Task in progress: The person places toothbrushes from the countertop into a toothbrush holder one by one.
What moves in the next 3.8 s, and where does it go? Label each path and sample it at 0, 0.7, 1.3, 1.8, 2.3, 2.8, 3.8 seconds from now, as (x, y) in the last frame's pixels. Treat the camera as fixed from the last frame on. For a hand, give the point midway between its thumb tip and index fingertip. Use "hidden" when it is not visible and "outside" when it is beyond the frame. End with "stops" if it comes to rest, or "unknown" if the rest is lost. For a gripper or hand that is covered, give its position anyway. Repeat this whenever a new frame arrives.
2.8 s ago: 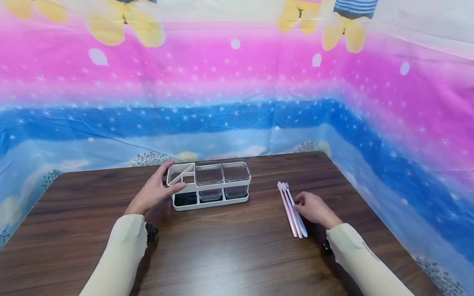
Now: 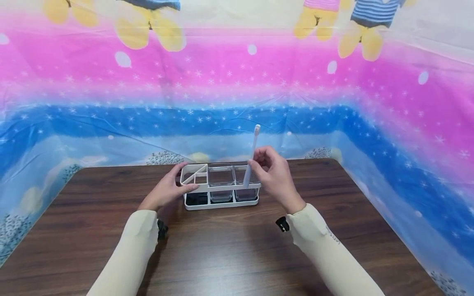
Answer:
pale blue toothbrush: (252, 157) (220, 151) (206, 160) (198, 166) (197, 176) (196, 180) (196, 181)
right hand: (246, 159) (214, 154) (201, 162) (195, 167) (193, 175) (193, 179) (197, 177)

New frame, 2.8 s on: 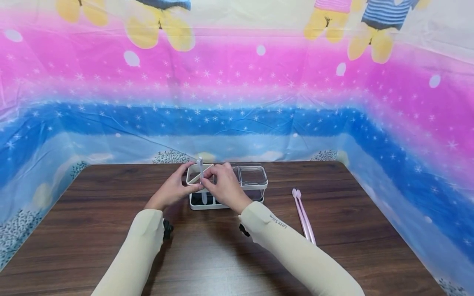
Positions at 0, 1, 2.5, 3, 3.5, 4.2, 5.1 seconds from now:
pink toothbrush: (307, 216) (307, 216) (307, 216) (307, 216) (307, 216) (314, 219) (324, 206)
right hand: (199, 179) (203, 177) (266, 168) (286, 176) (293, 190) (296, 201) (303, 192)

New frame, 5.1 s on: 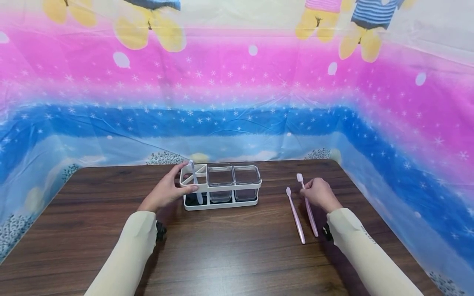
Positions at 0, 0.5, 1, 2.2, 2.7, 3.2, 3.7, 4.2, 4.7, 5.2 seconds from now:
pink toothbrush: (308, 206) (291, 174) (273, 158) (212, 159) (205, 164) (200, 172) (198, 180) stops
right hand: (297, 191) (284, 161) (269, 150) (210, 154) (203, 158) (197, 164) (195, 173) (194, 175) (208, 171) (227, 168)

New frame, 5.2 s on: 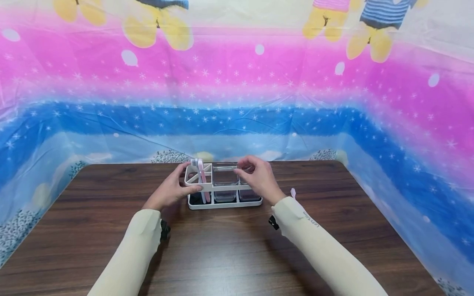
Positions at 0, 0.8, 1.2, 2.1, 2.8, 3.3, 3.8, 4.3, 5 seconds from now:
pink toothbrush: (294, 195) (294, 195) (294, 195) (301, 214) (300, 213) (301, 204) (298, 183) (291, 169) (263, 146)
right hand: (232, 167) (267, 169) (279, 179) (287, 198) (289, 203) (291, 190) (288, 173) (281, 163) (269, 158)

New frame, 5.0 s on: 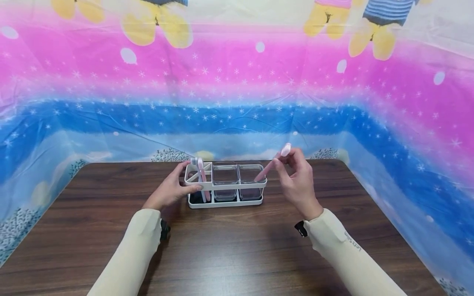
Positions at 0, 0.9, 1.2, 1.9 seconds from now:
pink toothbrush: (271, 164) (218, 166) (211, 169) (208, 177)
right hand: (270, 158) (219, 161) (209, 163) (205, 169)

